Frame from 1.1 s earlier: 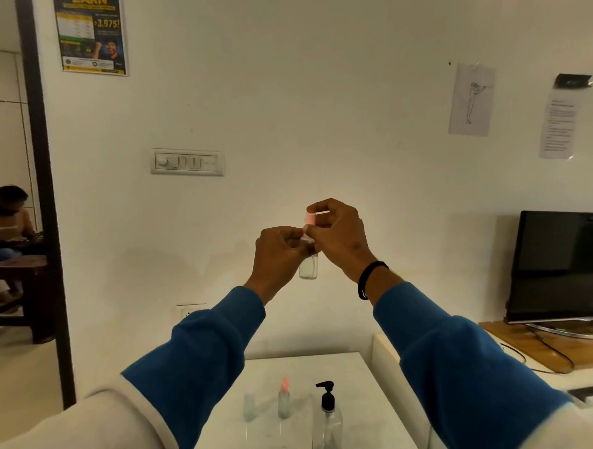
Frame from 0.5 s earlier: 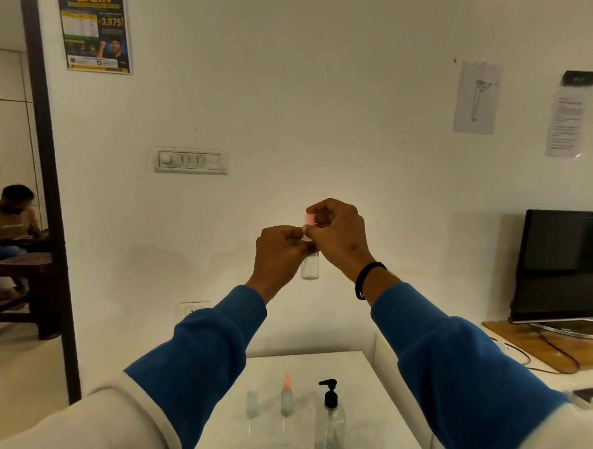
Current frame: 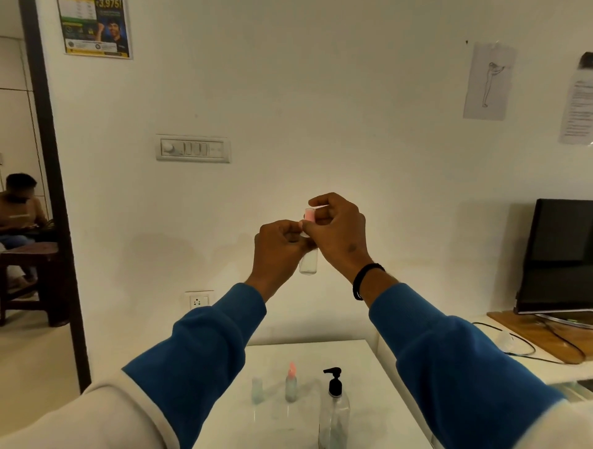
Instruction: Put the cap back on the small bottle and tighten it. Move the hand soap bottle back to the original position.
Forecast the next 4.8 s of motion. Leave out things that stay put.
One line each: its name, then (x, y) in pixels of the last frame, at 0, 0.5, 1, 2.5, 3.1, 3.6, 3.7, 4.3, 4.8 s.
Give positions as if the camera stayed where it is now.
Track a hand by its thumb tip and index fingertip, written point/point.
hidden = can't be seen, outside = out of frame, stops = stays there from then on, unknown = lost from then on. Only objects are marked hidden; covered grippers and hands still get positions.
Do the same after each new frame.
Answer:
small clear spray bottle with pink top: (309, 243) (287, 278) (264, 341) (232, 384) stops
left hand: (316, 239)/(310, 233) (295, 272)/(286, 266) (269, 345)/(262, 332) (231, 393)/(231, 384) (229, 396)/(229, 389) (222, 426)/(219, 411) (227, 430)/(220, 415) (286, 437)/(280, 420) outside/(309, 427)
right hand: (302, 221)/(310, 203) (285, 259)/(294, 270) (260, 327)/(264, 332) (230, 388)/(233, 389) (229, 393)/(233, 395) (222, 416)/(234, 405) (224, 421)/(235, 409) (281, 426)/(287, 418) (353, 445)/(376, 431)

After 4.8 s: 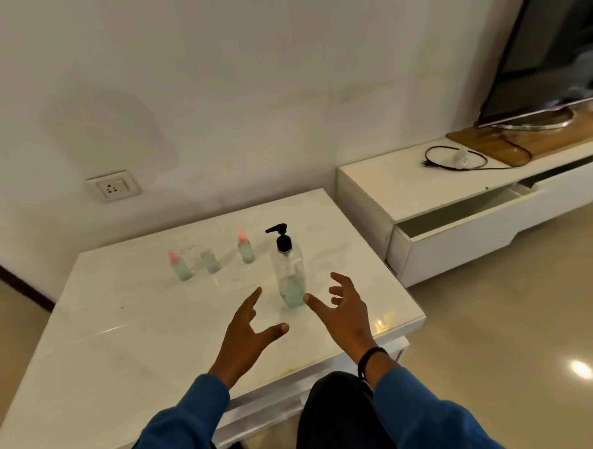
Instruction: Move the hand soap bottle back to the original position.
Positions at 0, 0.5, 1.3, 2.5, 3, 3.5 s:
large clear soap bottle with black pump: (289, 269) (289, 269) (289, 251) (281, 217) stops
left hand: (289, 325)/(260, 286) (303, 298)/(274, 269) (290, 284)/(274, 262) (278, 253)/(268, 231) (252, 269)/(246, 259) (247, 267)/(237, 251)
right hand: (305, 294)/(331, 273) (285, 283)/(313, 256) (280, 272)/(295, 259) (276, 240)/(288, 229) (281, 247)/(292, 237) (254, 257)/(255, 247)

